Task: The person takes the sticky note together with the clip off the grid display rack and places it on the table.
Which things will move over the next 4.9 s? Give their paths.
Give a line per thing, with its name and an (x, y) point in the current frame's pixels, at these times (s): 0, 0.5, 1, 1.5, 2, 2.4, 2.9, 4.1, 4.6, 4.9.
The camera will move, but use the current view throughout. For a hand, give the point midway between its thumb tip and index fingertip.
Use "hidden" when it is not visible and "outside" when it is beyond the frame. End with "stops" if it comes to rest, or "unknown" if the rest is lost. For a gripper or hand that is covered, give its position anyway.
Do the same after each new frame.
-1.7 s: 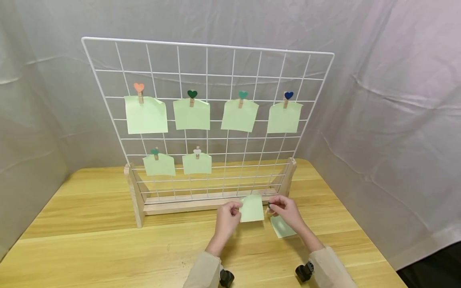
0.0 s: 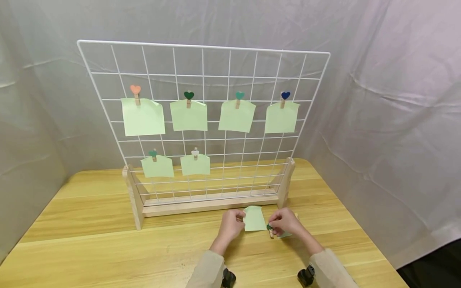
light green sticky note: (254, 218) (255, 219) (245, 221) stops
left hand: (245, 221) (246, 221) (243, 220) (239, 213) (236, 209) (232, 206) (227, 203) (217, 194) (210, 190) (207, 188)
right hand: (271, 224) (271, 225) (271, 222) (267, 215) (261, 209) (254, 205) (247, 199) (231, 192) (224, 185) (221, 184)

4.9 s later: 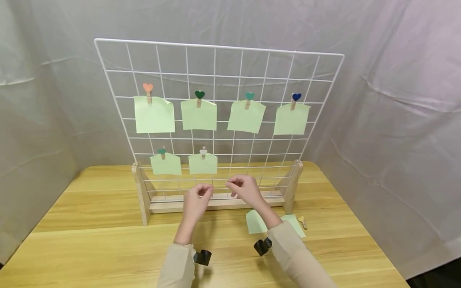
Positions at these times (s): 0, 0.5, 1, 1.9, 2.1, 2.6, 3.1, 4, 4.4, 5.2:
left hand: (214, 187) (206, 182) (203, 176) (199, 166) (197, 165) (193, 164) (190, 161) (191, 162) (192, 164) (196, 164)
right hand: (228, 184) (220, 179) (216, 175) (210, 164) (210, 165) (207, 156) (205, 149) stops

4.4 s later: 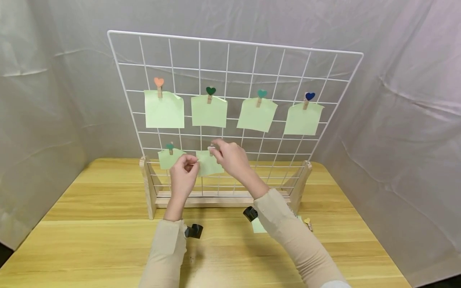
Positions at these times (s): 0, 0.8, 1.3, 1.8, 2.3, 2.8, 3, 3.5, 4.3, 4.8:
light green sticky note: (209, 163) (209, 164) (209, 164) (209, 165) (210, 167) (210, 169) (210, 171) (211, 174) (214, 181) (215, 186)
white heart clip: (211, 150) (211, 150) (211, 151) (212, 151) (211, 149) (211, 148) (213, 149) (217, 155) (225, 169) (231, 175)
left hand: (199, 161) (203, 161) (203, 161) (202, 161) (201, 163) (201, 167) (201, 169) (202, 172) (204, 179) (206, 184)
right hand: (211, 146) (211, 147) (211, 149) (212, 150) (212, 148) (212, 146) (214, 146) (217, 151) (226, 165) (231, 173)

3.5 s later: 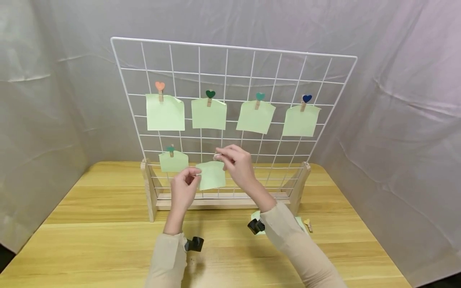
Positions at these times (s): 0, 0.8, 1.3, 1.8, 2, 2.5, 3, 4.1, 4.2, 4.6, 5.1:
light green sticky note: (211, 175) (214, 183) (216, 187) (218, 191) (218, 194) (222, 198) (225, 201) (229, 208) (229, 209) (230, 212) (231, 215)
white heart clip: (217, 157) (225, 170) (231, 176) (233, 182) (234, 184) (239, 190) (240, 197) (245, 210) (245, 211) (245, 214) (247, 219)
left hand: (202, 174) (204, 181) (206, 185) (209, 190) (210, 193) (213, 196) (216, 199) (220, 207) (221, 207) (222, 210) (224, 214)
right hand: (217, 153) (226, 166) (231, 174) (235, 182) (236, 184) (242, 189) (243, 195) (247, 207) (247, 207) (248, 210) (249, 215)

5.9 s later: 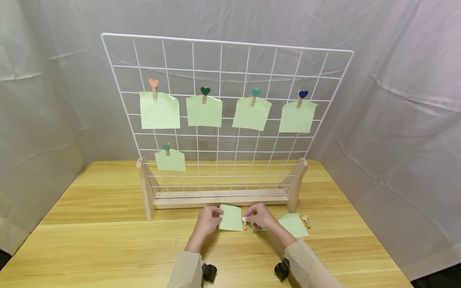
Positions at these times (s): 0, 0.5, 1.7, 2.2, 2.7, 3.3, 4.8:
left hand: (223, 216) (224, 217) (217, 209) (213, 205) (210, 203) (204, 198) (192, 187)
right hand: (246, 218) (246, 218) (237, 210) (230, 207) (227, 203) (221, 198) (205, 186)

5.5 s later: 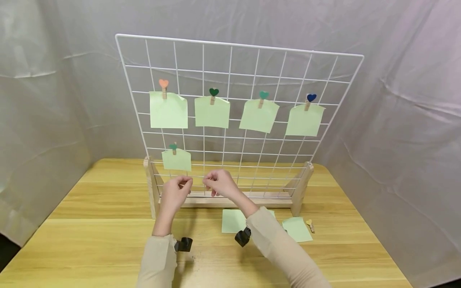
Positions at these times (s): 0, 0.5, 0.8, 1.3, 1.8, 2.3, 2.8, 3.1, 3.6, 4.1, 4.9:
left hand: (193, 180) (191, 176) (189, 173) (184, 168) (179, 164) (167, 158) (162, 155) (163, 156) stops
right hand: (204, 181) (200, 177) (199, 172) (194, 166) (191, 161) (181, 151) (172, 146) stops

